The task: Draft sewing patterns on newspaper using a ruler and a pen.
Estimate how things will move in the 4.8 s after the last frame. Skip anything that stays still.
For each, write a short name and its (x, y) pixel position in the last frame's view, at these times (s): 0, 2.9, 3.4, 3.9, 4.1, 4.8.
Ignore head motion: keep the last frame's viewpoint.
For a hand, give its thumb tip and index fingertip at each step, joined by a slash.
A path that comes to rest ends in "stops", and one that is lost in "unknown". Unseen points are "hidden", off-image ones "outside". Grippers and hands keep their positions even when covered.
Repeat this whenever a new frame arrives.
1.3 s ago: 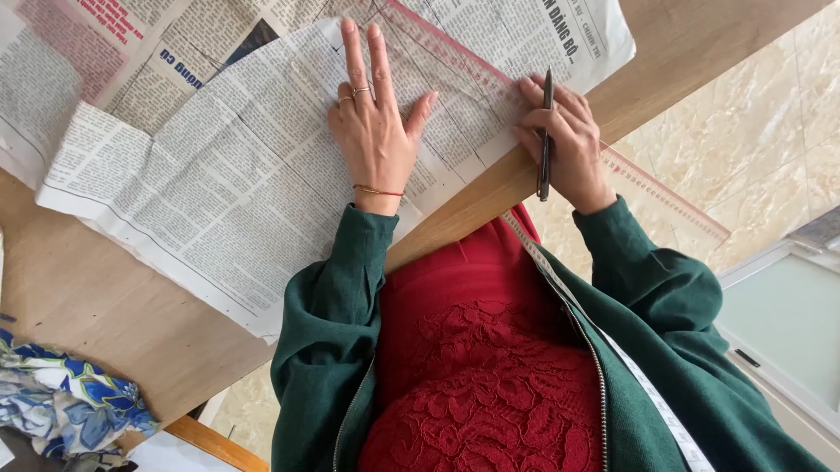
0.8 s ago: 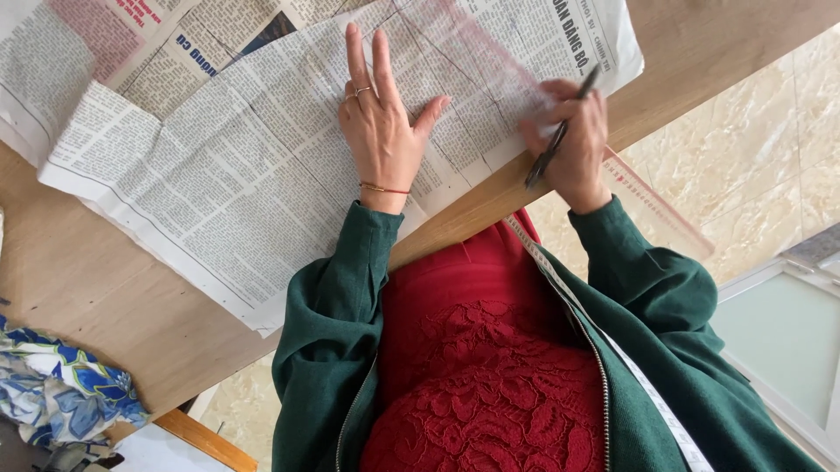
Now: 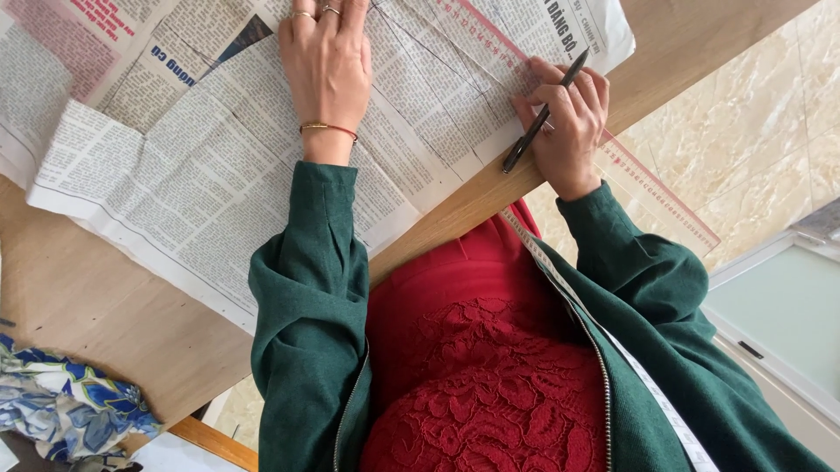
clear ruler with red markings: (551, 105) hidden hidden (568, 106) (557, 108) (491, 156)
black pen: (545, 113) (435, 70) (533, 131) (545, 97) (561, 91) (527, 195)
right hand: (517, 89)/(535, 101) (417, 29)/(414, 32) (511, 104)/(513, 114) (554, 103)/(556, 63) (531, 114)/(565, 88) (513, 192)/(516, 154)

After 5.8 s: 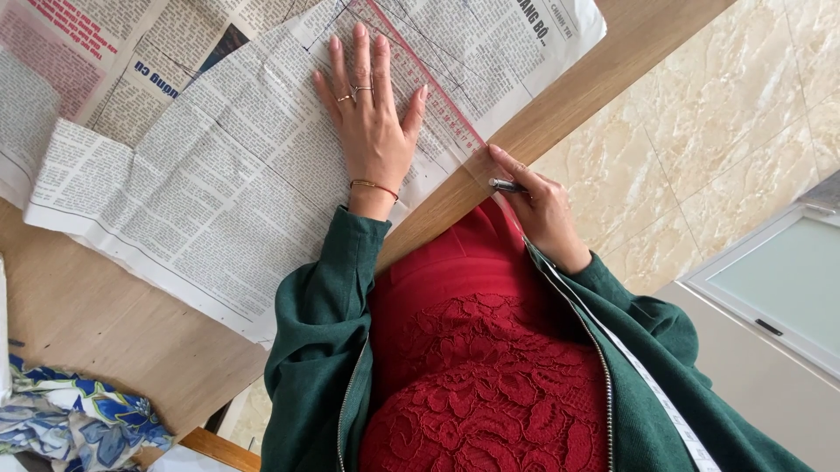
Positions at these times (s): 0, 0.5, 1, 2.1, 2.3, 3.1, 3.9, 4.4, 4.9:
black pen: (512, 186) (511, 184) (511, 184) (512, 186) (511, 185) (667, 95) (550, 217) (552, 212) (553, 210)
left hand: (428, 84)/(381, 35) (424, 82)/(377, 35) (423, 82)/(376, 35) (426, 81)/(376, 36) (426, 79)/(377, 35) (447, 117)/(378, 31) stops
right hand: (496, 187)/(495, 149) (497, 182)/(498, 144) (498, 183)/(499, 144) (498, 186)/(499, 144) (496, 186)/(501, 143) (680, 101)/(651, 67) (516, 218)/(542, 225) (519, 214)/(541, 222) (519, 211)/(543, 220)

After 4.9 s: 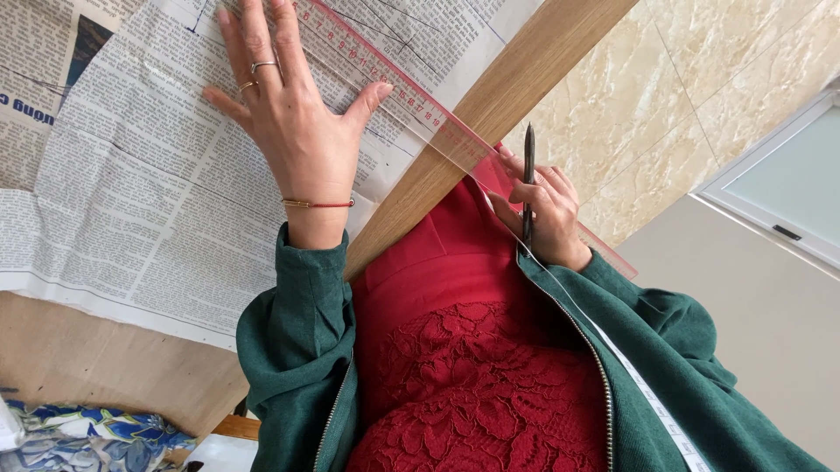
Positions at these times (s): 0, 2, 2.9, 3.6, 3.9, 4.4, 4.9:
clear ruler with red markings: (440, 131) (379, 89) (283, 224) (292, 245) (294, 234) (291, 237) (288, 255)
black pen: (528, 186) hidden (376, 260) (363, 281) (365, 272) (364, 275) (361, 285)
left hand: (395, 86)/outside (374, 62)/outside (235, 150)/(78, 166) (226, 184)/(111, 177) (244, 189)/(127, 167) (256, 200)/(124, 175) (211, 202)/(89, 185)

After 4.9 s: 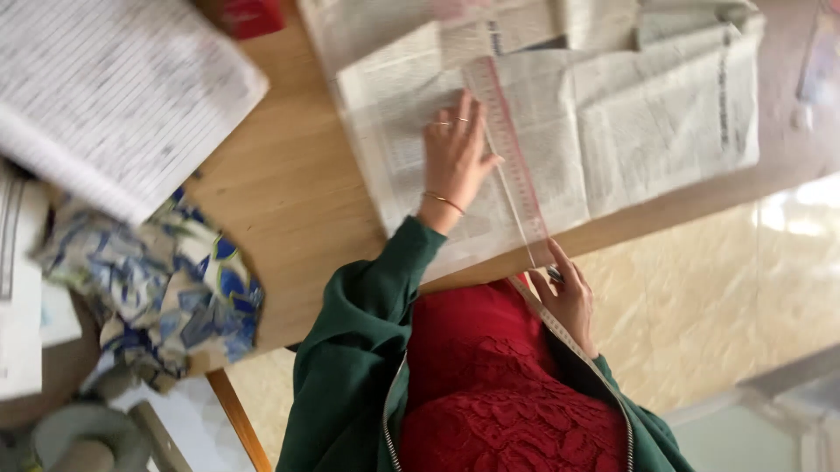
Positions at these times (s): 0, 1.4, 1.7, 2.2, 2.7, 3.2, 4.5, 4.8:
clear ruler with red markings: (528, 223) (543, 216) stops
left hand: (496, 164)/(481, 104) (516, 135)/(512, 83) (516, 129)/(512, 80) (517, 129)/(513, 78) (515, 132)/(512, 79) (515, 131)/(510, 80) (517, 142)/(506, 88) (517, 142)/(506, 88)

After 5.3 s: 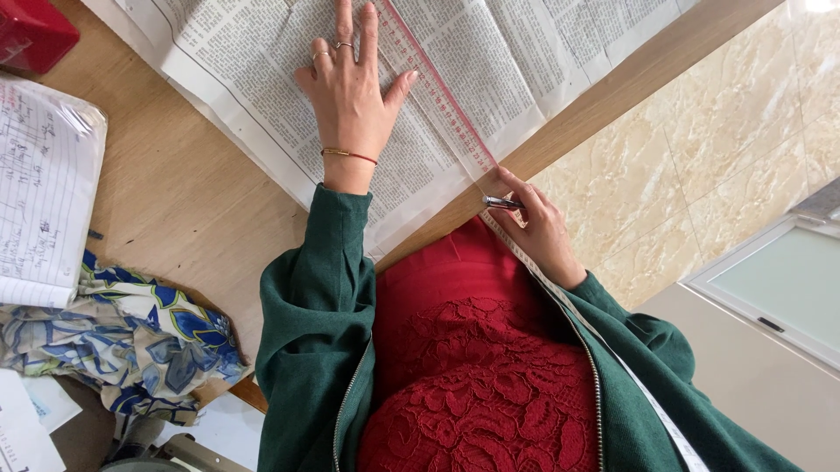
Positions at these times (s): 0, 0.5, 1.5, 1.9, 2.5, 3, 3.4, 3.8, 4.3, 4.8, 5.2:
clear ruler with red markings: (467, 149) (469, 151) (456, 136) (444, 119) (440, 121) (443, 111) (454, 81) outside outside (385, 240) (387, 243)
black pen: (505, 202) (505, 204) hidden hidden hidden outside (565, 214) (568, 178) (467, 231) (473, 189) (478, 181)
left hand: (415, 67)/(367, 3) (416, 68)/(367, 5) (418, 70)/(377, 19) (422, 68)/(382, 18) (418, 72)/(378, 24) (416, 82)/(372, 18) (442, 67)/(392, 5) (465, 170)/(462, 98) outside/(216, 434) (419, 275)/(396, 276) (424, 261)/(391, 260)
right hand: (493, 211)/(501, 172) (491, 213)/(500, 174) outside unknown

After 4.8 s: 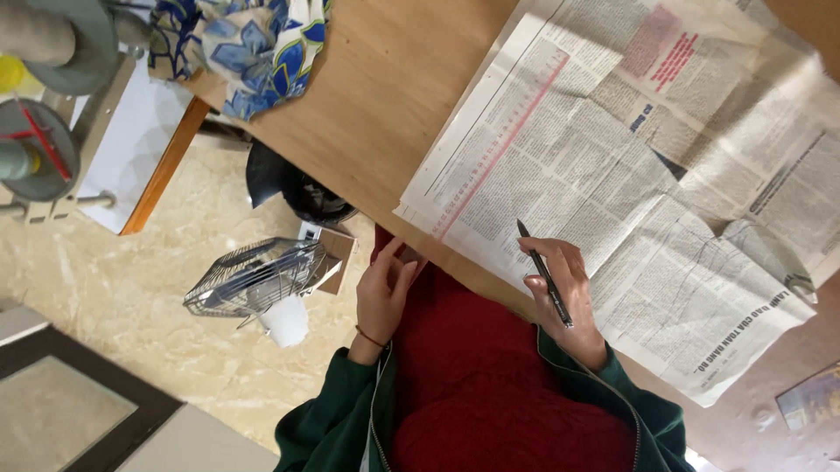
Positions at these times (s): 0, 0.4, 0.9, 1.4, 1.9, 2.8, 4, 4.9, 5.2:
clear ruler with red markings: (436, 223) (427, 226) (426, 227) (405, 216) (397, 218) (392, 222) (390, 224) (394, 218) (395, 215)
left hand: (414, 263)/(405, 243) (421, 264)/(413, 234) (414, 258)/(411, 232) (394, 241)/(390, 226) (386, 246)/(381, 228) (380, 250)/(374, 232) (381, 249)/(377, 230) (386, 243)/(381, 224) (387, 240)/(383, 222)
right hand: (529, 280)/(522, 241) (516, 270)/(516, 254) (534, 271)/(527, 252) (533, 264)/(524, 250) (529, 262)/(521, 250) stops

